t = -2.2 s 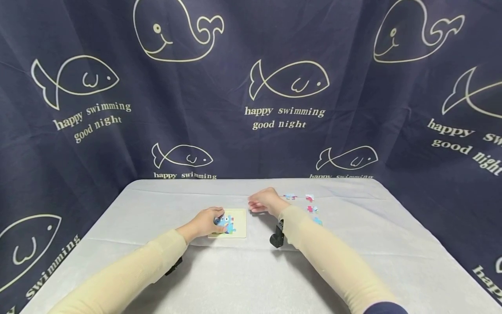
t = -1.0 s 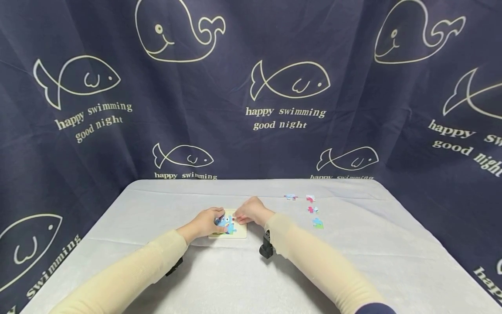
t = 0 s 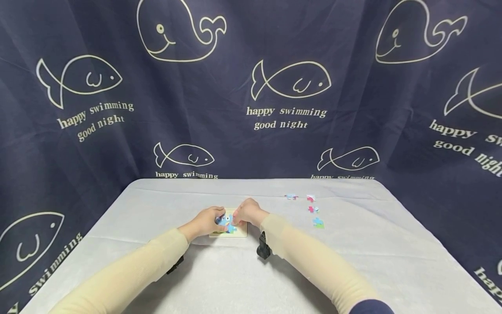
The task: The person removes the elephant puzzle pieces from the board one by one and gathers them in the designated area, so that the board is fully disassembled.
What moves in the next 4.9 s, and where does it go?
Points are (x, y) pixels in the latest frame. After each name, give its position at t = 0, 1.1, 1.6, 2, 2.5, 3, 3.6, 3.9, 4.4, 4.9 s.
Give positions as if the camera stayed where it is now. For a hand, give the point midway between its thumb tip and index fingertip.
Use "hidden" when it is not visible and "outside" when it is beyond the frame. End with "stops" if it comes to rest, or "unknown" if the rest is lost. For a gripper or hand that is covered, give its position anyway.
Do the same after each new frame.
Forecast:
blue puzzle piece with elephant eye: (229, 219) (229, 218) (230, 215) (234, 213) (241, 213) (249, 210) (260, 208) (265, 209) (276, 209) (287, 207)
right hand: (237, 222) (236, 219) (238, 214) (242, 212) (248, 212) (256, 210) (266, 208) (272, 208) (284, 206) (294, 206)

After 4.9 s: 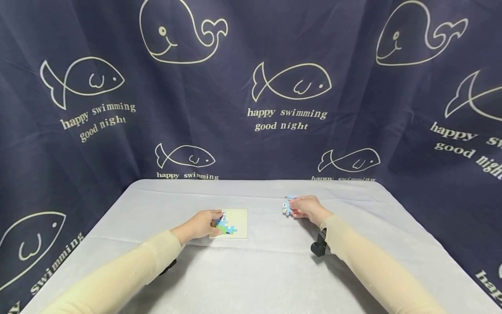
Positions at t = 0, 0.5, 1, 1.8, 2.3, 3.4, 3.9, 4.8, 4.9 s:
right hand: (294, 207) (300, 208) (303, 208) (304, 207) (299, 207) (275, 204) (263, 207) (239, 219) (239, 221)

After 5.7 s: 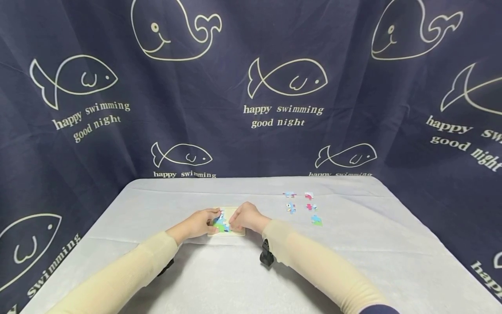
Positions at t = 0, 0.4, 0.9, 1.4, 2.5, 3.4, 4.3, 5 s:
blue and green puzzle piece: (227, 229) (226, 228) (226, 228) (226, 226) (238, 222) (254, 219) (264, 219) (276, 217)
right hand: (234, 228) (234, 229) (235, 228) (235, 226) (248, 221) (263, 218) (274, 218) (286, 216)

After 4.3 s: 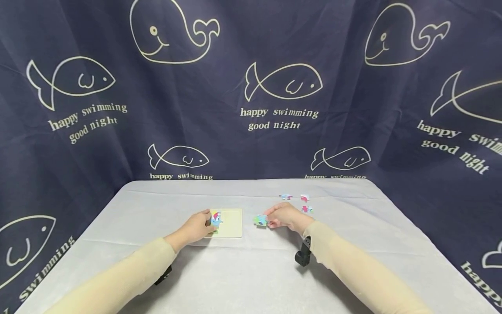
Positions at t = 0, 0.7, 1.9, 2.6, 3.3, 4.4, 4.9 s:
blue and green puzzle piece: (260, 221) (272, 218) (290, 226) stops
right hand: (270, 219) (282, 217) (299, 226) (299, 226) (286, 213) (250, 206) (239, 204)

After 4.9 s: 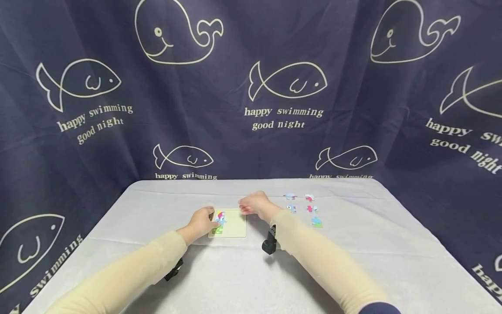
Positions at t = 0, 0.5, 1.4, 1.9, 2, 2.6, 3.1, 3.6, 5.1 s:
right hand: (243, 204) (237, 209) (229, 217) (228, 217) (229, 217) (228, 218) (229, 217) stops

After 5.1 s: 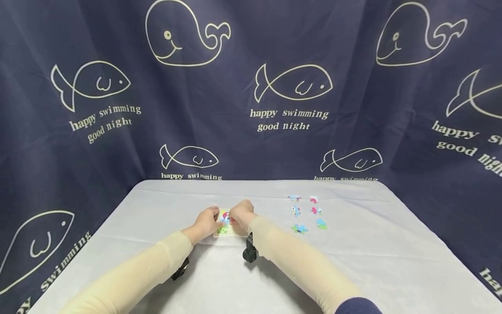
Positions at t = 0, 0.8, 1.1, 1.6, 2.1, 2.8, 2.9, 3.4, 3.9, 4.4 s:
pink and yellow puzzle piece: (225, 215) (225, 215) (225, 215) (226, 214) (225, 213) (225, 210) (225, 209) (233, 204) (245, 199) (260, 195)
right hand: (237, 216) (235, 213) (236, 214) (235, 212) (235, 212) (234, 208) (234, 207) (241, 202) (253, 197) (267, 194)

